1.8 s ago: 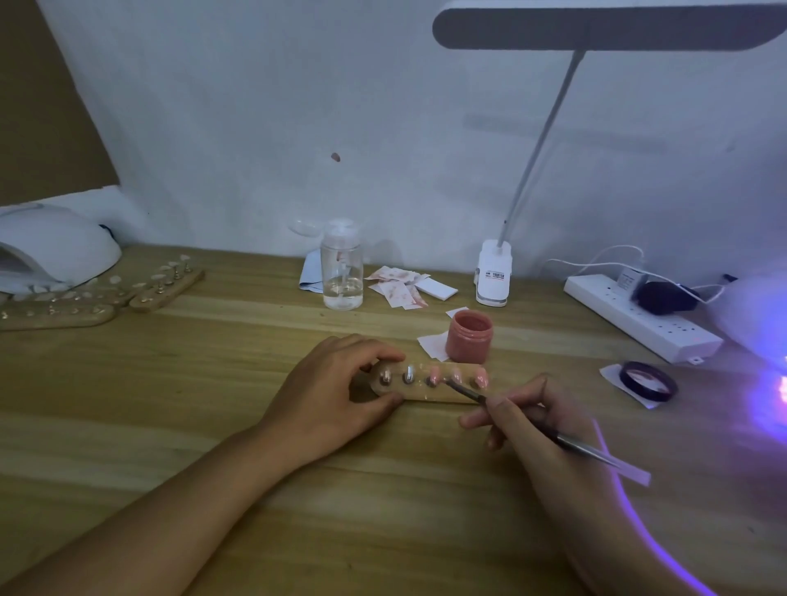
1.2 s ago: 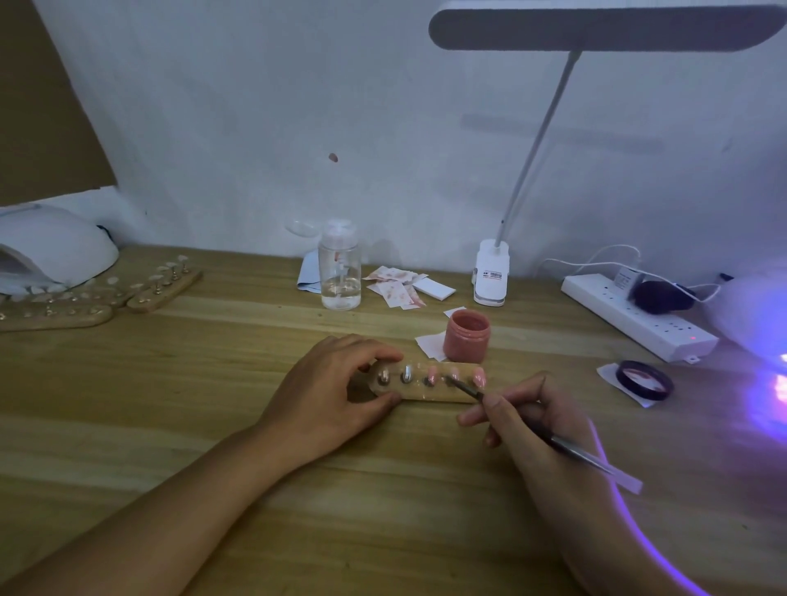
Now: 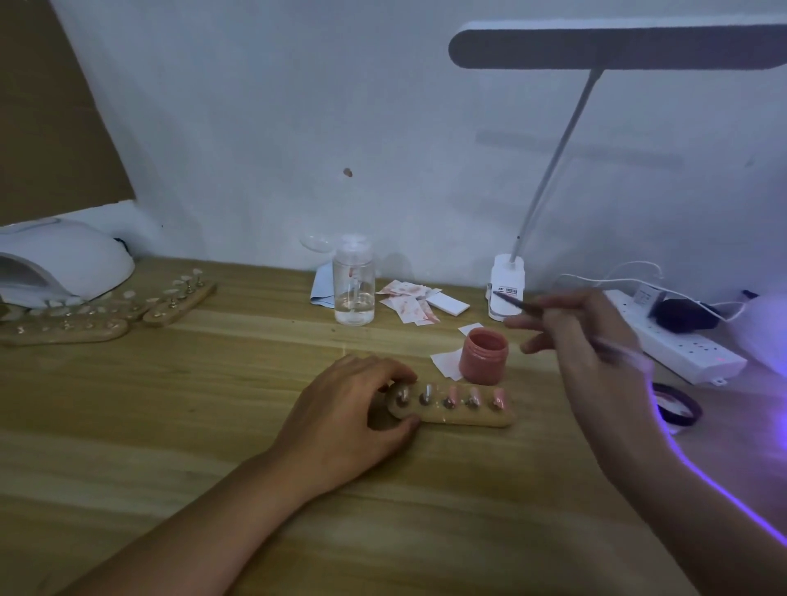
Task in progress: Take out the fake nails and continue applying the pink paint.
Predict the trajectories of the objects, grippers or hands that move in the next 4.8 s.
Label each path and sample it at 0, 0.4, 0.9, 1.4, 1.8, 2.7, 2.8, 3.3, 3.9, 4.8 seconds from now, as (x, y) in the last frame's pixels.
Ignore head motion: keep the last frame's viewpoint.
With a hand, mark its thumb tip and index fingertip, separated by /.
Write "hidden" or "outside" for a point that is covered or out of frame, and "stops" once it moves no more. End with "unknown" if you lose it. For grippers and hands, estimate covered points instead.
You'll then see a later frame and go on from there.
thin nail brush with clear handle end: (572, 329) (529, 481) (510, 475) (502, 474) (525, 504) (532, 480) (538, 489) (530, 479) (516, 502) (531, 504)
right hand: (544, 313)/(537, 307) (462, 441)/(475, 426) (455, 447)/(467, 438) (455, 443)/(465, 436) (471, 453)/(478, 447) (471, 437)/(483, 441) (474, 445)/(486, 447) (465, 440)/(479, 440) (466, 456)/(476, 450) (473, 452)/(484, 446)

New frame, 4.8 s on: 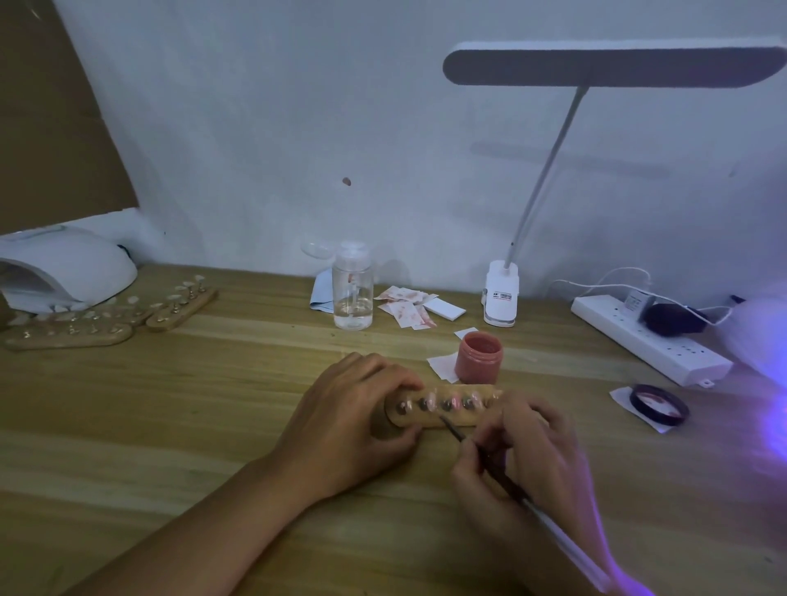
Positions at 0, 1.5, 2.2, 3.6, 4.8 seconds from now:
thin nail brush with clear handle end: (523, 498) (492, 494) (508, 495) (526, 465) (550, 305)
left hand: (421, 428)/(424, 387) (421, 427)/(424, 384) (420, 430)/(423, 386) (411, 415)/(415, 376) (395, 411)/(399, 389)
right hand: (467, 449)/(478, 443) (458, 448)/(465, 445) (465, 443)/(476, 443) (471, 429)/(485, 427) (519, 302)/(524, 319)

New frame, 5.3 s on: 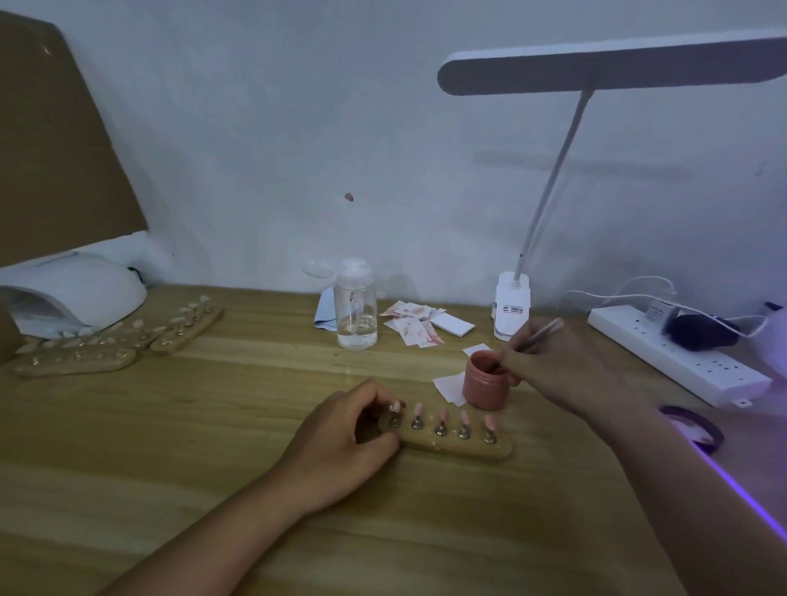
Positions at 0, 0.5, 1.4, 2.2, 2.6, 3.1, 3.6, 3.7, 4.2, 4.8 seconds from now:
thin nail brush with clear handle end: (524, 347) (525, 423) (470, 481) (477, 491) (478, 494) (582, 332) (548, 355) (537, 362) (564, 377) (491, 519)
left hand: (397, 433)/(403, 417) (396, 423)/(391, 426) (398, 428)/(394, 420) (398, 424)/(390, 421) (401, 424)/(390, 418) (406, 422)/(389, 418) (416, 449)/(405, 411) (417, 450)/(409, 407) (419, 451)/(417, 399) (420, 452)/(420, 403)
right hand: (499, 349)/(509, 368) (460, 394)/(470, 386) (417, 459)/(433, 453) (426, 456)/(440, 450) (428, 451)/(441, 447) (534, 326)/(540, 328) (516, 355)/(522, 360) (506, 357)/(516, 368) (518, 347)/(513, 345) (430, 476)/(438, 469)

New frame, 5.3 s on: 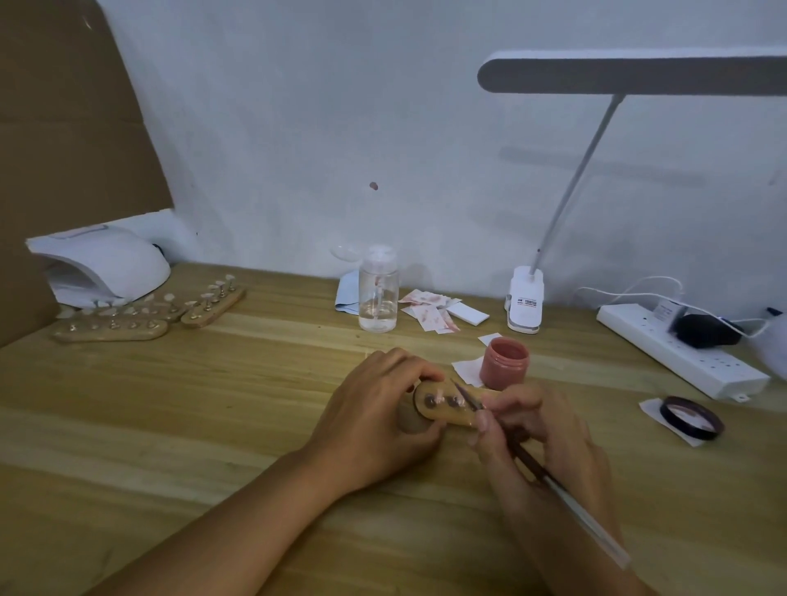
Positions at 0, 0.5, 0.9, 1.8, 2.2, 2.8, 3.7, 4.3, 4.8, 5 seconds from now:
thin nail brush with clear handle end: (539, 473) (561, 336) (584, 360) (527, 496) (543, 469) (535, 469) (538, 481) (533, 486) (572, 379) (573, 336)
right hand: (472, 427)/(486, 415) (532, 336)/(530, 352) (560, 339)/(551, 336) (481, 449)/(476, 428) (467, 424)/(497, 405) (476, 427)/(487, 424) (476, 439)/(488, 434) (477, 442)/(485, 437) (529, 346)/(521, 340) (540, 327)/(539, 336)

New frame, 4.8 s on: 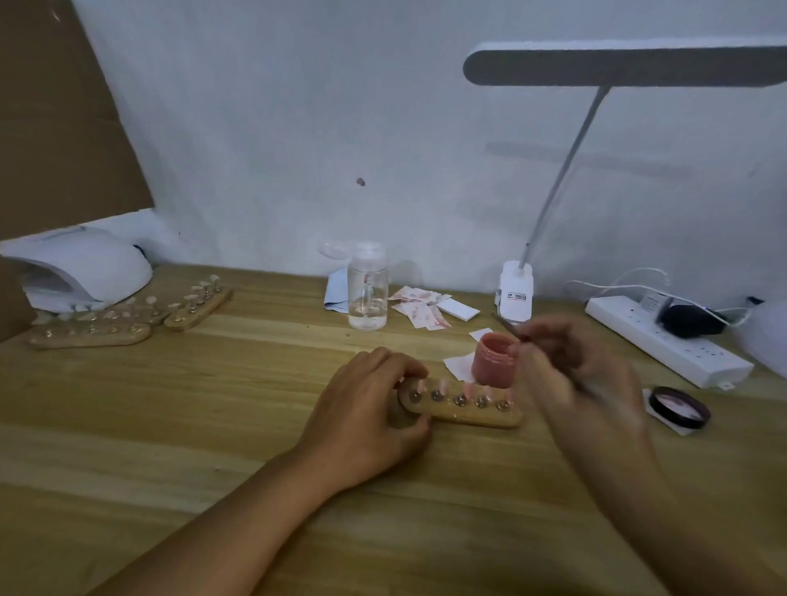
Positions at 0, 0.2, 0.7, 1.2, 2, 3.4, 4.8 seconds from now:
thin nail brush with clear handle end: (563, 374) (563, 330) (578, 354) (543, 463) (535, 473) (517, 489) (522, 491)
left hand: (430, 419)/(430, 377) (428, 418)/(428, 377) (438, 414)/(432, 365) stops
right hand: (520, 342)/(512, 335) (531, 321)/(529, 331) (545, 325)/(544, 328) (488, 425)/(494, 411) (478, 433)/(482, 421) (469, 435)/(481, 432) (477, 434)/(485, 429)

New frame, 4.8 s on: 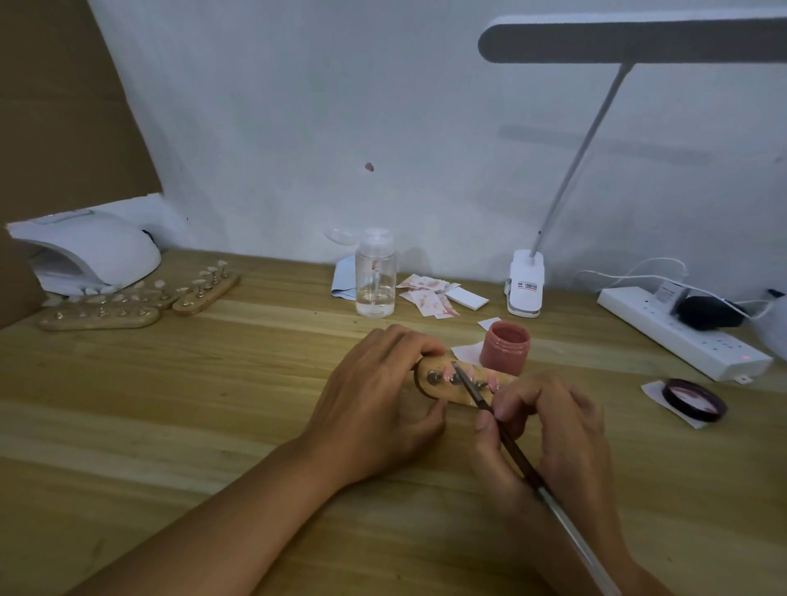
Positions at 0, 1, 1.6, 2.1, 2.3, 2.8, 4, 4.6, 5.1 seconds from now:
thin nail brush with clear handle end: (532, 479) (533, 490) (565, 432) (584, 331) (565, 330) (536, 430) (513, 439) stops
right hand: (487, 421)/(495, 417) (484, 431)/(493, 428) (493, 374)/(504, 376) (545, 322)/(551, 331) (523, 319)/(538, 333) (494, 407)/(503, 413) (460, 421)/(480, 408) (459, 425)/(478, 414) (459, 428)/(472, 413)

